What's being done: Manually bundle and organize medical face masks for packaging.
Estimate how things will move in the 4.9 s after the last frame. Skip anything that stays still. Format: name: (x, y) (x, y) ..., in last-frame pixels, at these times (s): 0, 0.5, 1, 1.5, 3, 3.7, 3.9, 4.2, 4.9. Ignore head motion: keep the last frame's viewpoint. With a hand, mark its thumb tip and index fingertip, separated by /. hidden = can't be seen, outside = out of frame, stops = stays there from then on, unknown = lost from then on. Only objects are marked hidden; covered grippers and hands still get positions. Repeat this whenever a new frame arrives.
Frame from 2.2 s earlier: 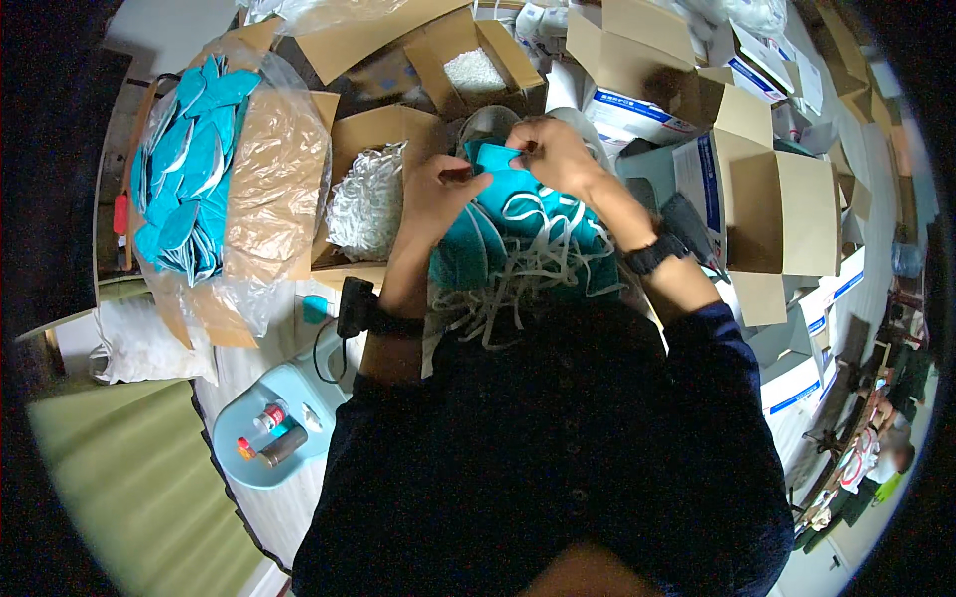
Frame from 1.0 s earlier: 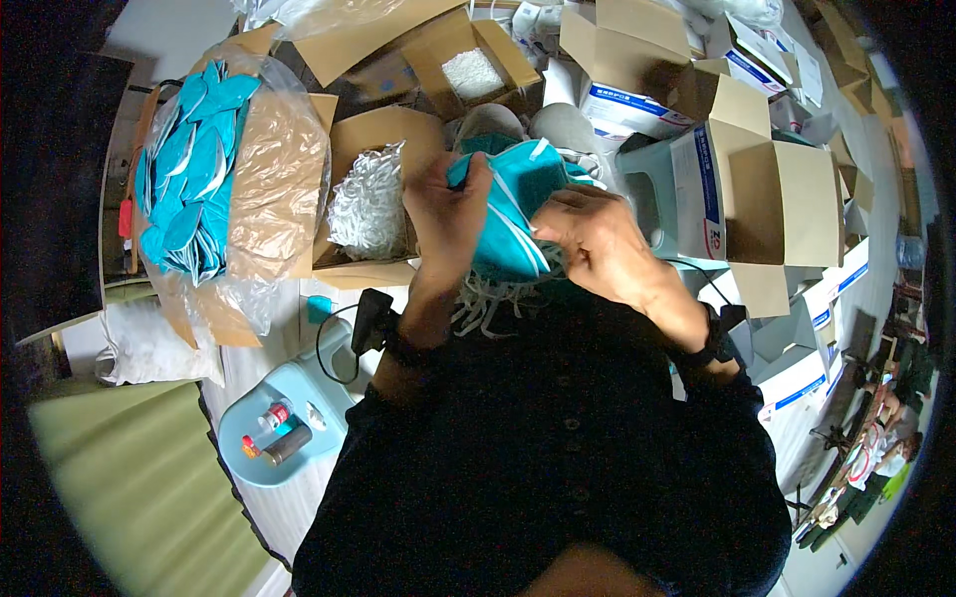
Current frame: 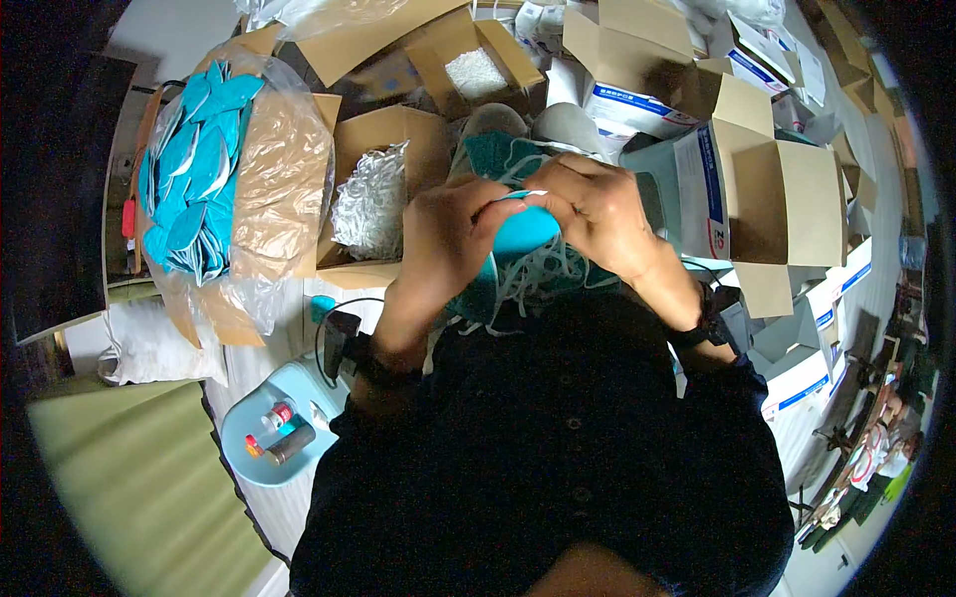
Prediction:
stack of teal face masks: (478, 291) (414, 260) (452, 271) (366, 242) (482, 269) (454, 319) (443, 315) (450, 309) (474, 266)
teal folded face mask: (523, 227) (463, 199) (506, 221) (337, 211) hidden hidden hidden hidden hidden
teal folded face mask: hidden hidden hidden (505, 161) (452, 135) (455, 183) (434, 162) (489, 154) (432, 144)
left hand: (520, 205)/(507, 195) (414, 175)/(419, 165) (458, 185)/(460, 185) (312, 163)/(333, 175) (439, 171)/(440, 197) (452, 211)/(461, 221) (423, 203)/(435, 209) (476, 209)/(481, 222) (432, 193)/(428, 209)
right hand: (550, 201)/(541, 191) (554, 300)/(535, 280) (500, 240)/(494, 222) (528, 344)/(493, 329) (503, 184)/(505, 158) (567, 155)/(558, 155) (575, 168)/(562, 156) (513, 187)/(507, 185) (572, 141)/(563, 143)

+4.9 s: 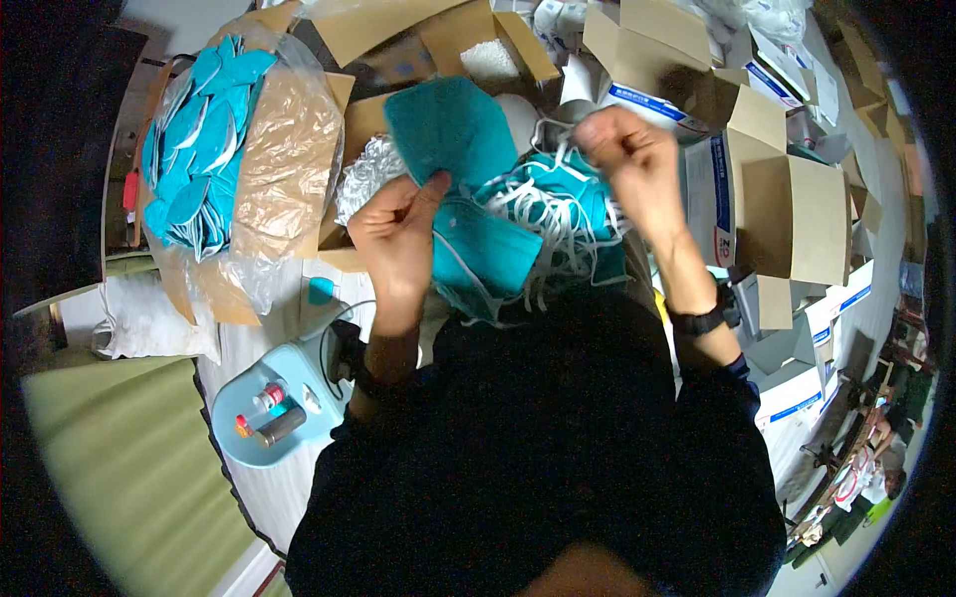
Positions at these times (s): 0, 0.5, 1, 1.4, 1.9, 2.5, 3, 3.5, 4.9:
stack of teal face masks: (482, 258) (500, 239) (381, 257) (435, 244) (488, 303) (507, 264) (505, 263) (503, 246) (493, 258)
teal folded face mask: (448, 131) (468, 144) (334, 213) hidden hidden hidden hidden hidden hidden
teal folded face mask: hidden hidden (500, 181) (479, 179) (536, 123) (525, 140) (486, 130) (458, 122) (495, 124)
left hand: (444, 181)/(440, 197) (431, 171)/(440, 170) (301, 181)/(329, 206) (431, 164)/(433, 170) (511, 246)/(508, 231) (515, 178)/(497, 186) (520, 179)/(510, 167) (480, 169)/(477, 172) (488, 173)/(464, 192)
right hand: (589, 139)/(580, 141) (489, 226)/(487, 214) (540, 288)/(536, 278) (503, 161)/(484, 153) (565, 89)/(563, 83) (533, 100)/(533, 84) (514, 154)/(513, 144) (538, 147)/(527, 133) (502, 158)/(510, 150)

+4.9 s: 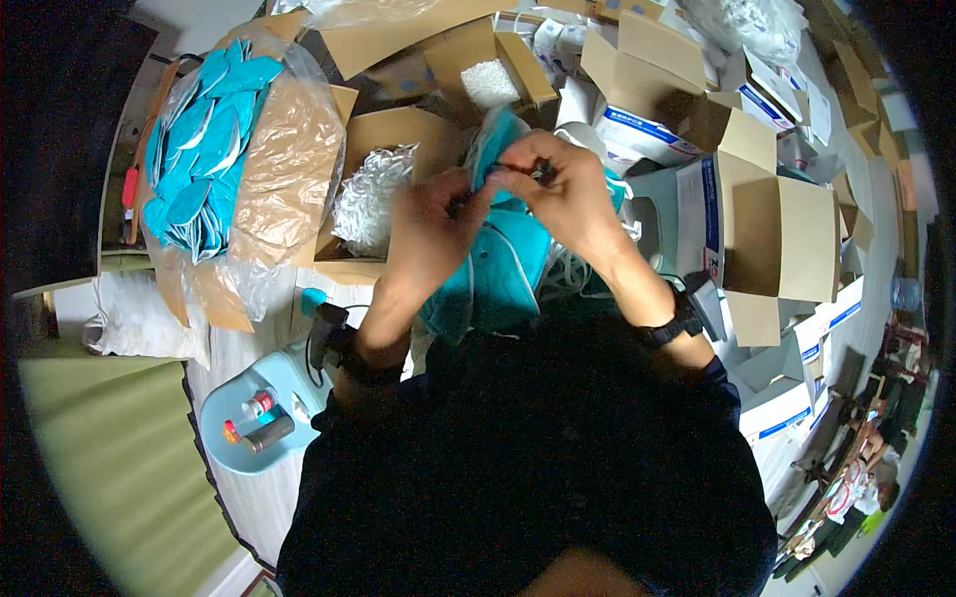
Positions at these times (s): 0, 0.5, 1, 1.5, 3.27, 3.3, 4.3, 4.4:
stack of teal face masks: (490, 273) (490, 256) (495, 249) (417, 284) hidden hidden hidden hidden
teal folded face mask: (497, 145) (464, 139) (472, 151) (390, 167) hidden hidden hidden hidden
teal folded face mask: hidden hidden hidden hidden (571, 168) (579, 173) (562, 154) (578, 137)
left hand: (488, 191)/(465, 208) (455, 186)/(445, 211) (460, 198)/(458, 191) (360, 206)/(362, 201) (326, 121)/(338, 119) (356, 133)/(365, 131) (536, 258)/(536, 244) (534, 233)/(528, 211)
right hand: (503, 177)/(510, 170) (526, 160)/(522, 161) (506, 232)/(497, 224) (541, 207)/(544, 205) (617, 160)/(610, 171) (620, 162)/(614, 168) (601, 161)/(602, 164) (619, 143)/(613, 150)

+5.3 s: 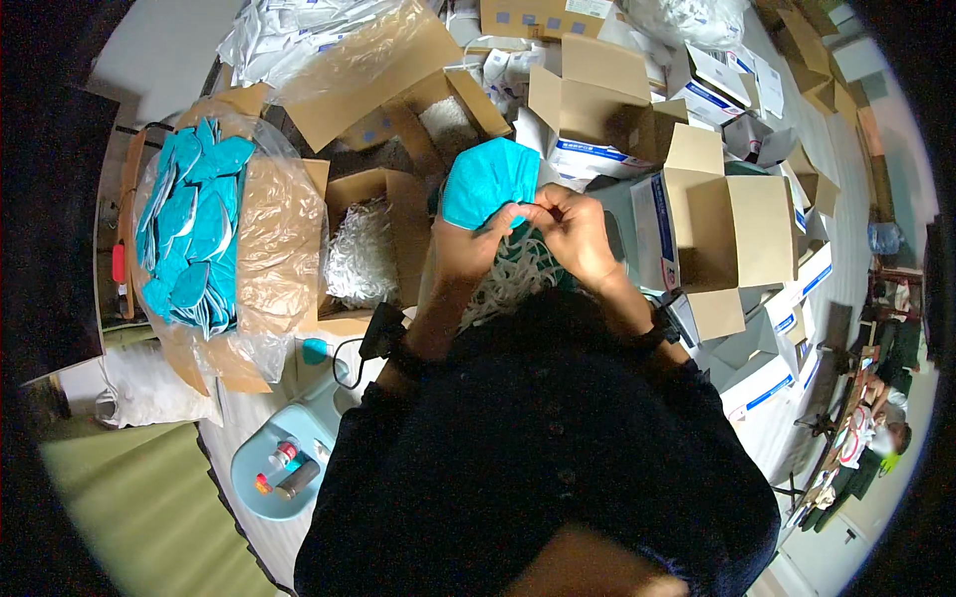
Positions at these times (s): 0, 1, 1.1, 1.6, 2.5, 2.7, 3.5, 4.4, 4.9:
teal folded face mask: (490, 182) (486, 214) (451, 186) (478, 169) (507, 184) (505, 190) (448, 276) (447, 252) (454, 248)
teal folded face mask: hidden hidden hidden hidden hidden hidden (504, 238) (478, 184) (481, 167)
left hand: (512, 206)/(506, 184) (487, 232)/(485, 205) (466, 208)/(465, 189) (482, 199)/(487, 195) (468, 200)/(491, 186) (467, 194)/(489, 182) (404, 270)/(406, 259) (455, 190)/(448, 187) (450, 177)/(447, 170)
right hand: (522, 210)/(531, 210) (555, 163)/(559, 166) (545, 168)/(550, 171) (496, 206)/(496, 207) (513, 217)/(510, 198) (494, 246)/(487, 216) (596, 159)/(584, 161) (539, 241)/(544, 225) (501, 198)/(501, 192)

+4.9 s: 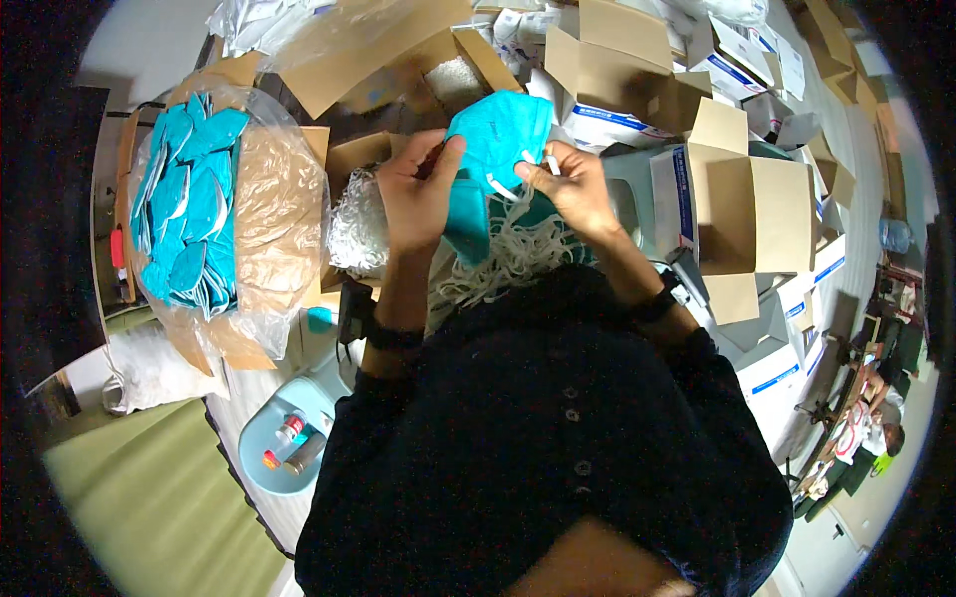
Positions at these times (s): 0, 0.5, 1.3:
teal folded face mask: (468, 224) (493, 248) (460, 286)
teal folded face mask: (500, 137) (481, 152) (488, 178)
left hand: (464, 146)/(460, 138) (490, 184)/(482, 175) (461, 194)/(467, 187)
right hand: (519, 169)/(519, 162) (524, 166)/(531, 164) (567, 146)/(570, 149)

